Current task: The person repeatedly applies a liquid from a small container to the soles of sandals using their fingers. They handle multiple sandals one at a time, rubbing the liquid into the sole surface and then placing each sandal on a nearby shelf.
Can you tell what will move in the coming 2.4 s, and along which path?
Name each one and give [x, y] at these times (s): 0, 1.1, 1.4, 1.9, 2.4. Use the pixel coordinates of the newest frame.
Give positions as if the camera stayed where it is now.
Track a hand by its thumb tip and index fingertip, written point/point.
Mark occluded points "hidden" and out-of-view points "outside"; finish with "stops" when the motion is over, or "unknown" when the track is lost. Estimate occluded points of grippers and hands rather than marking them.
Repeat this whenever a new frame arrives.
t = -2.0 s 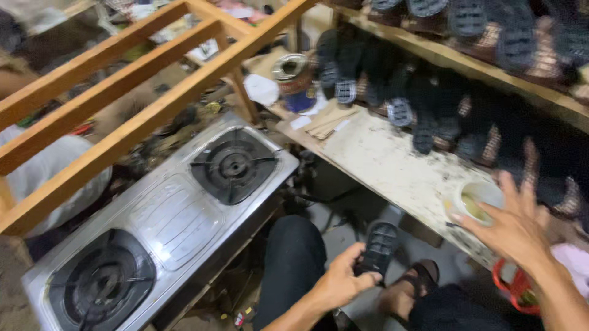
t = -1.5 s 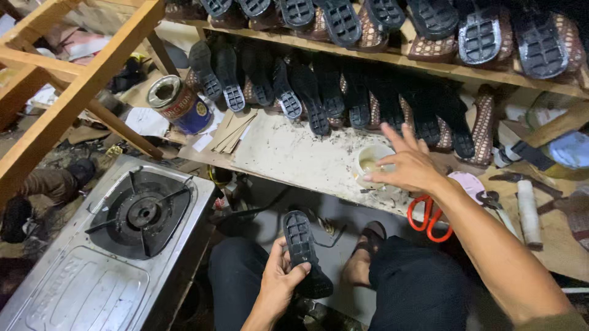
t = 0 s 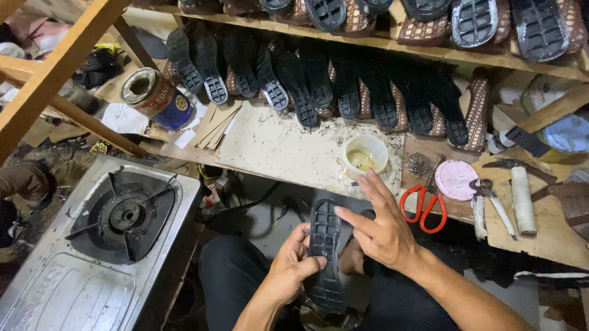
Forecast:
black rubber sandal sole: [325, 255] [313, 245] [317, 244] [306, 226] [302, 214]
left hand: [323, 261]/[325, 229] [313, 256]/[315, 220] [318, 264]/[319, 219] [311, 249]/[309, 209] [313, 234]/[306, 200]
right hand: [359, 222]/[339, 209] [352, 251]/[336, 252] [351, 246]/[329, 237] [348, 250]/[329, 251] [347, 250]/[331, 248]

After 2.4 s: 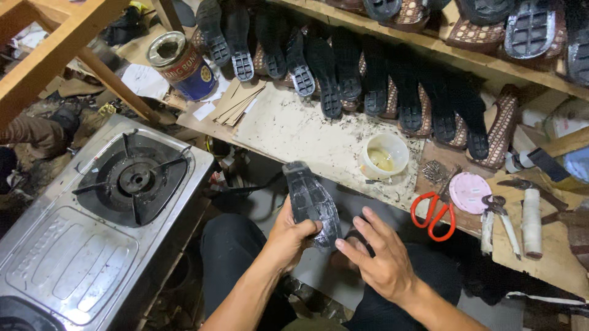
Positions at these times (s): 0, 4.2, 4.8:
black rubber sandal sole: [311, 204] outside outside
right hand: [351, 246]/[337, 241] outside outside

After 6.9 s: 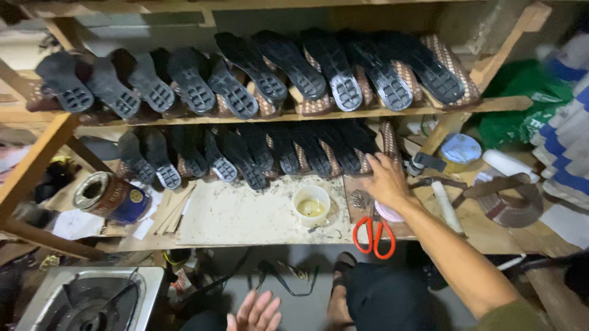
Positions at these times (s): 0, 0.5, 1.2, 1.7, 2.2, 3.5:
black rubber sandal sole: [365, 144] [368, 147] [385, 167] [286, 310] [269, 310] [366, 134]
left hand: [226, 307]/[254, 284] [236, 298]/[260, 277] [248, 293]/[259, 273] [273, 282]/[259, 258] [245, 277]/[255, 244] outside/[188, 302]
right hand: [362, 181]/[367, 152] [382, 179]/[381, 143] [380, 195]/[393, 165] [328, 300]/[318, 268] outside [363, 151]/[375, 120]

